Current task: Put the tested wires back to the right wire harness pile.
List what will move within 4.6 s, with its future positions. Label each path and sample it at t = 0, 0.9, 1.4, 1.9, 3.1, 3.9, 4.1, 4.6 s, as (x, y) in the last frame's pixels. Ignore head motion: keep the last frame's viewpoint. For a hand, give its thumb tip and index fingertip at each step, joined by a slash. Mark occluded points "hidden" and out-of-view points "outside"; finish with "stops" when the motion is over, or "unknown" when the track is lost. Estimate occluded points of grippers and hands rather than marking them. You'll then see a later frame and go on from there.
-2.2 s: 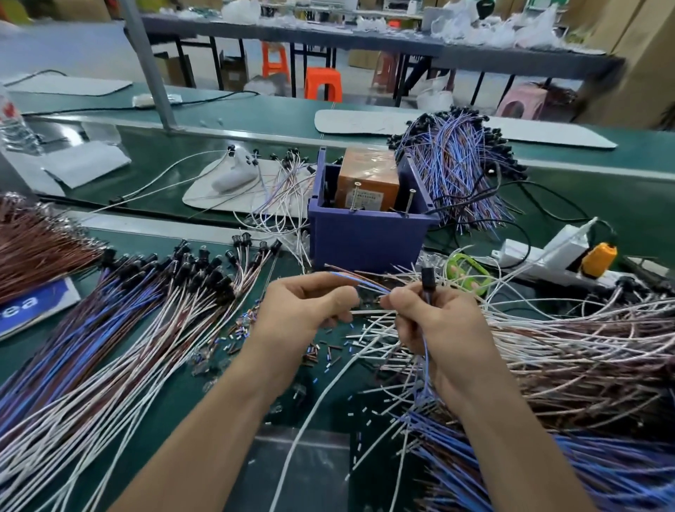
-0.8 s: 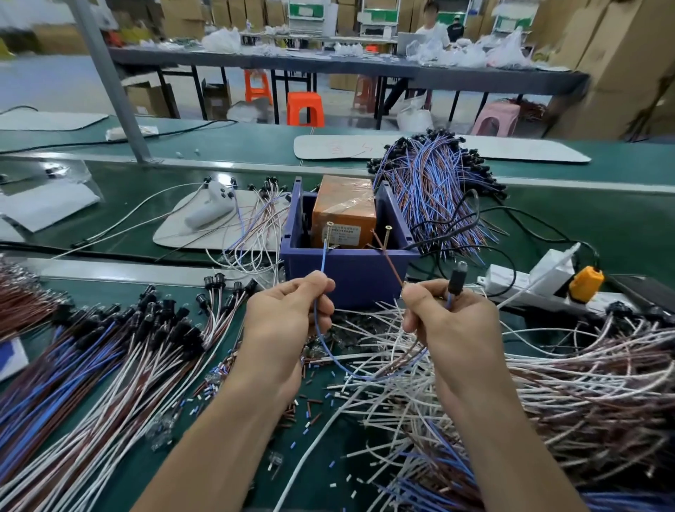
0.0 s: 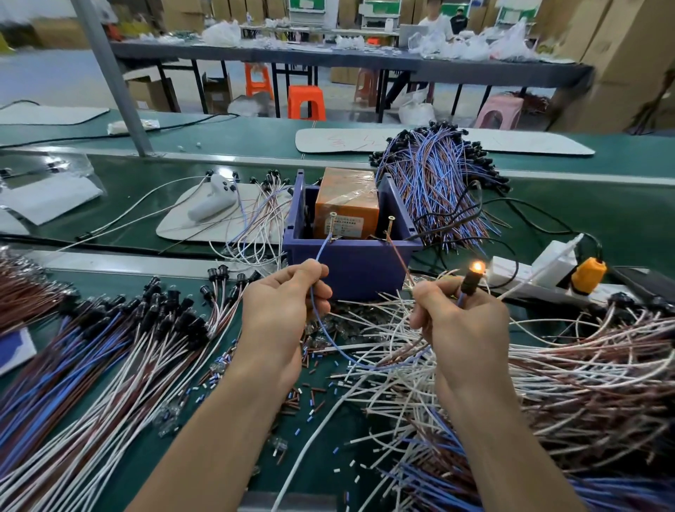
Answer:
blue and brown wire pair with black indicator lamp: (385, 364) (573, 503) outside hidden hidden hidden hidden hidden
blue and brown wire pair with black indicator lamp: hidden hidden hidden hidden (108, 342) (288, 320) (316, 359) (395, 439)
left hand: (314, 264)/(327, 273) (426, 339)/(433, 372) (511, 469)/(478, 500) (482, 426)/(432, 447) (79, 349)/(86, 333) (203, 364)/(198, 343) (229, 360)/(229, 354) (366, 348)/(366, 344)
right hand: (416, 285)/(417, 299) outside/(648, 382) outside (655, 413)/outside (136, 317)/(117, 319) (387, 266)/(360, 276) (439, 275)/(423, 300) (357, 342)/(343, 375)

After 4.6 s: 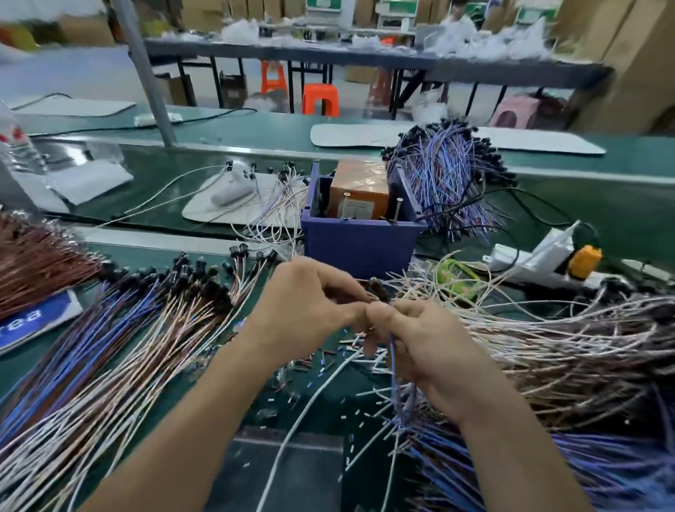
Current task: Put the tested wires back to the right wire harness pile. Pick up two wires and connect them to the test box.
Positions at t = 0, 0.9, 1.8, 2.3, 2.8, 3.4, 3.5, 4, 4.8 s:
blue and brown wire pair with black indicator lamp: (397, 385) (405, 375) (370, 345) (370, 355) (372, 356) (367, 354) (368, 355) (388, 397) (621, 477)
left hand: (373, 310)/(374, 305) (318, 269)/(325, 270) (316, 240)/(326, 244) (341, 247)/(351, 256) (340, 248)/(350, 256) (341, 249)/(351, 257) (343, 251)/(350, 263) (390, 256)/(395, 275) (486, 402)/(480, 437)
right hand: (365, 306)/(353, 330) (383, 305)/(372, 320) (418, 286)/(400, 295) (417, 285)/(398, 294) (411, 281)/(394, 292) (408, 274)/(389, 281) (407, 277)/(390, 286) (414, 310)/(392, 321) outside

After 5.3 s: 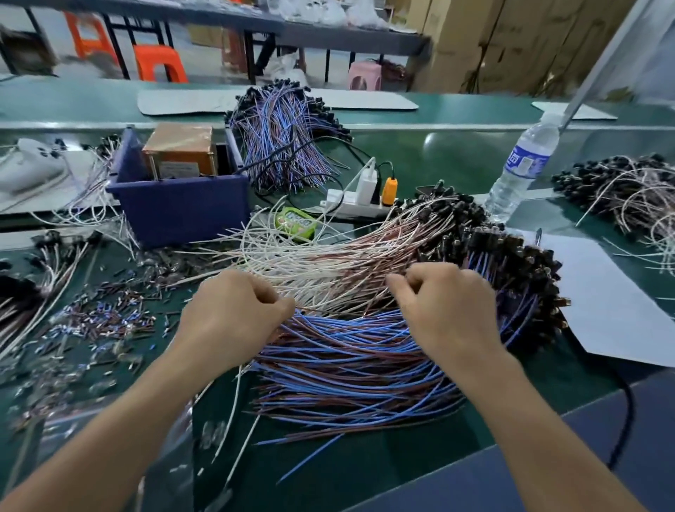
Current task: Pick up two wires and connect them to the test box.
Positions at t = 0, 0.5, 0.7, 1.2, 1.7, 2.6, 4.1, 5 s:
white and brown wire pair with black indicator lamp: hidden hidden hidden hidden hidden outside (193, 232) (185, 201)
left hand: (294, 295)/(295, 314) (117, 301)/(142, 287) outside (1, 313)/outside (17, 291)/(4, 276) outside outside/(1, 240) (110, 261)/(124, 245)
right hand: (386, 275)/(418, 311) (136, 280)/(160, 308) (63, 304)/(55, 314) (82, 314)/(52, 321) (76, 315)/(49, 320) (73, 306)/(49, 299) (331, 199)/(300, 197) (257, 207)/(228, 226)

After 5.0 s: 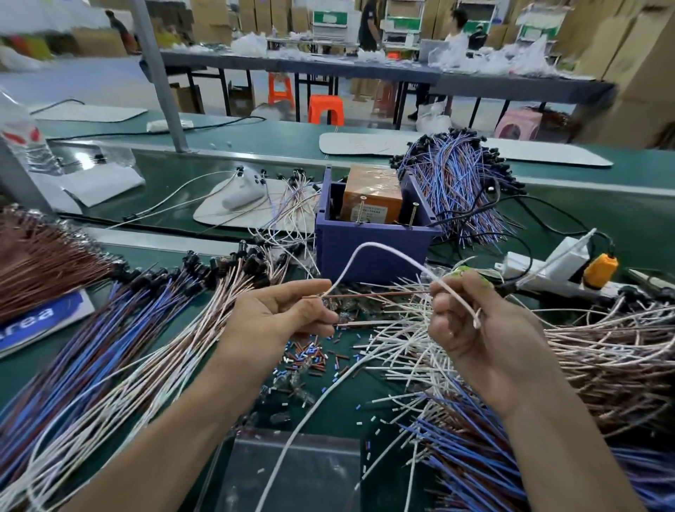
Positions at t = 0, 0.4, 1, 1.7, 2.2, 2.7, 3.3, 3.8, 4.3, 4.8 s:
white and brown wire pair with black indicator lamp: (395, 253) (404, 353) (384, 376) (378, 381) (382, 335) (375, 319) (314, 294) (360, 299) (379, 304) (382, 308)
left hand: (321, 300)/(330, 284) (317, 295)/(327, 285) (323, 300)/(328, 286) (312, 299)/(322, 278) (316, 299)/(325, 277) (290, 282)/(303, 268) (295, 283)/(310, 281) (301, 224)/(308, 219) (328, 232)/(331, 237) (326, 227)/(328, 227)
right hand: (460, 270)/(435, 289) (451, 278)/(423, 293) (459, 284)/(435, 284) (447, 292)/(428, 296) (394, 290)/(376, 261) (388, 264)/(380, 286) (314, 299)/(322, 324) (462, 154)/(438, 127) (442, 211)/(437, 213) (446, 220)/(444, 228)

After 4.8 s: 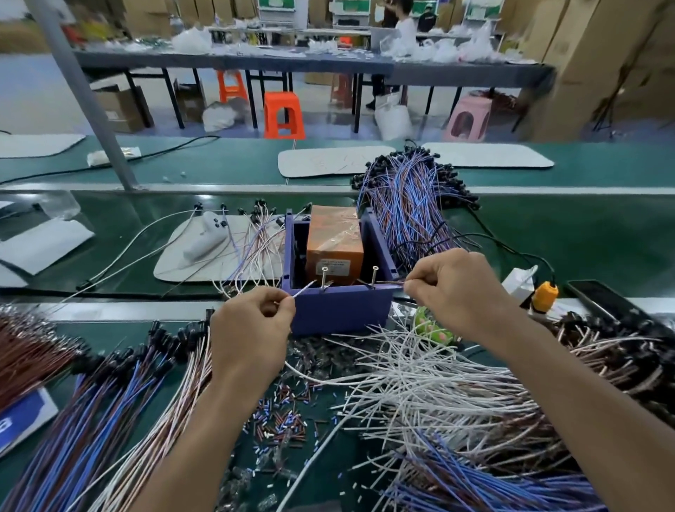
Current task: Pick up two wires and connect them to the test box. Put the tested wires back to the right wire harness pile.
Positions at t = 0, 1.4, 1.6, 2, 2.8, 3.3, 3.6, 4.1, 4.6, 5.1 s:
white and brown wire pair with black indicator lamp: (353, 378) (357, 391) (348, 437) (281, 459) (344, 408) (477, 372) (522, 380) hidden hidden hidden
left hand: (293, 298)/(294, 302) (293, 298)/(296, 303) (266, 309)/(259, 294) (179, 343)/(167, 334) (339, 411)/(339, 405) (432, 391)/(434, 385) (464, 399)/(470, 388) (403, 383)/(415, 377) (226, 402)/(232, 385) (123, 432)/(126, 405)
right hand: (405, 282)/(404, 291) (398, 286)/(399, 295) (348, 334)/(348, 345) (294, 458)/(277, 477) (363, 403)/(355, 402) (546, 348)/(528, 341) (621, 353)/(588, 349) (451, 376)/(424, 377) (261, 397)/(233, 397) (201, 382)/(161, 361)

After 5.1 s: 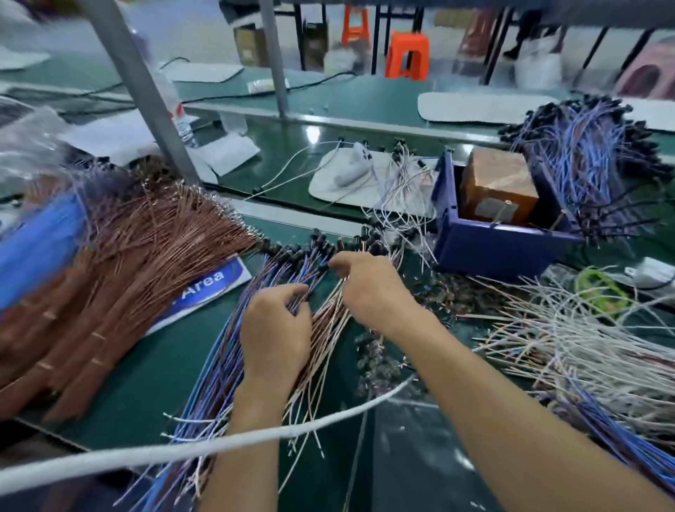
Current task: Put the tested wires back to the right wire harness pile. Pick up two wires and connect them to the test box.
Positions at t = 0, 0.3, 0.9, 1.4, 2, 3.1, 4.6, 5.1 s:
blue and brown wire pair with black indicator lamp: hidden (300, 280) (468, 273) (513, 337) (589, 397) (566, 387) (518, 353) (518, 344)
left hand: (301, 303)/(303, 284) (289, 299)/(286, 278) (395, 291)/(406, 287) (447, 312)/(453, 315) (496, 301)/(516, 289) (468, 274)/(468, 274) (485, 242)/(509, 257) (491, 243)/(512, 255)
right hand: (360, 283)/(328, 259) (335, 266)/(326, 267) (549, 259)/(537, 257) (611, 292)/(601, 317) (542, 326)/(548, 342) (540, 338)/(552, 351) (578, 294)/(573, 302) (572, 283)/(566, 290)

